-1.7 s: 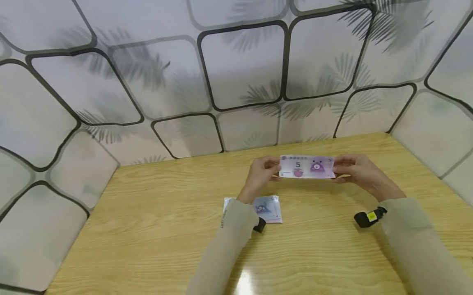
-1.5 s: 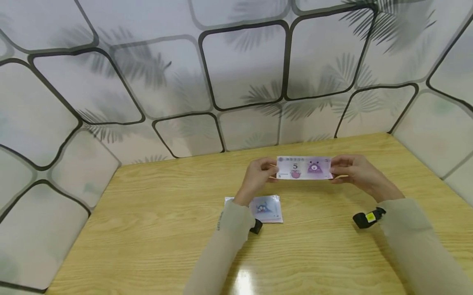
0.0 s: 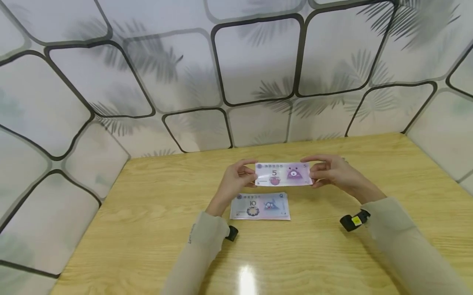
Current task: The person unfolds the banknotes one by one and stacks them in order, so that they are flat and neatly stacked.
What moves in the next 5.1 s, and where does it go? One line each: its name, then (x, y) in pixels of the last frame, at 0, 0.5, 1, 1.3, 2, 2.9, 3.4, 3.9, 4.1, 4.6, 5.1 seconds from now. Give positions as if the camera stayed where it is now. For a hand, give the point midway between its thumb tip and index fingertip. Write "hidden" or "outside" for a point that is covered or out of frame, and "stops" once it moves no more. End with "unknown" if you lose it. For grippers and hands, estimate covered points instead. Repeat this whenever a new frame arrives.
purple 5 banknote: (283, 174) (273, 182) (266, 191) (261, 197) (259, 204) (254, 205) stops
left hand: (257, 169) (247, 176) (242, 184) (238, 189) (235, 196) (265, 176) (283, 172) (293, 171) (296, 170) (309, 167) (312, 165)
right hand: (302, 169) (294, 176) (286, 184) (282, 192) (281, 196) (319, 176) (337, 171) (347, 167) (347, 165) (353, 161) (346, 162)

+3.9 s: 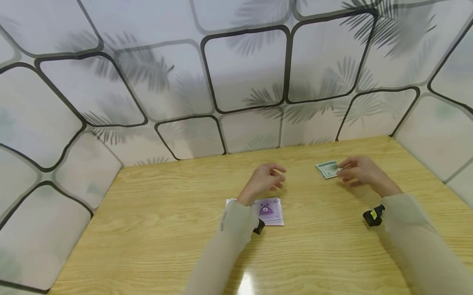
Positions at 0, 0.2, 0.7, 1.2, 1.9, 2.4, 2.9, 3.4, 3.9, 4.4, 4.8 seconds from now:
green 2 banknote: (329, 170) (329, 170) (329, 170) (330, 169) (330, 169) (328, 169) (327, 180) (328, 183) (326, 169) (317, 164) (313, 163)
left hand: (285, 175) (288, 175) (300, 171) (304, 169) (311, 171) (316, 165) (319, 165) (319, 165) (305, 157) (292, 158) (286, 160)
right hand: (337, 170) (338, 168) (343, 164) (337, 165) (330, 168) (329, 169) (327, 173) (320, 168) (329, 166) (334, 161) (332, 160)

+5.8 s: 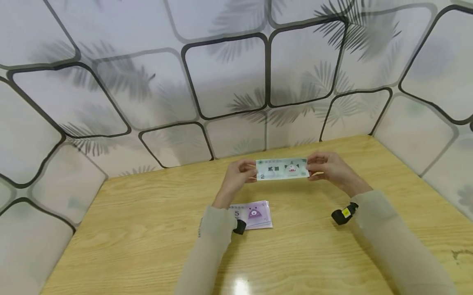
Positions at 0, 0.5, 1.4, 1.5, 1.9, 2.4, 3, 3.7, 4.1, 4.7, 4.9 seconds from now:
green 2 banknote: (282, 169) (273, 173) (266, 179) (265, 179) (261, 181) (257, 185) (252, 189) (246, 196) (246, 198) (245, 202) (245, 203)
left hand: (257, 167) (247, 170) (241, 175) (240, 175) (236, 178) (232, 181) (228, 186) (223, 193) (222, 196) stops
right hand: (305, 165) (296, 169) (286, 171) (285, 172) (281, 174) (278, 177) (272, 181) (266, 187) (265, 189) (264, 193) (264, 195)

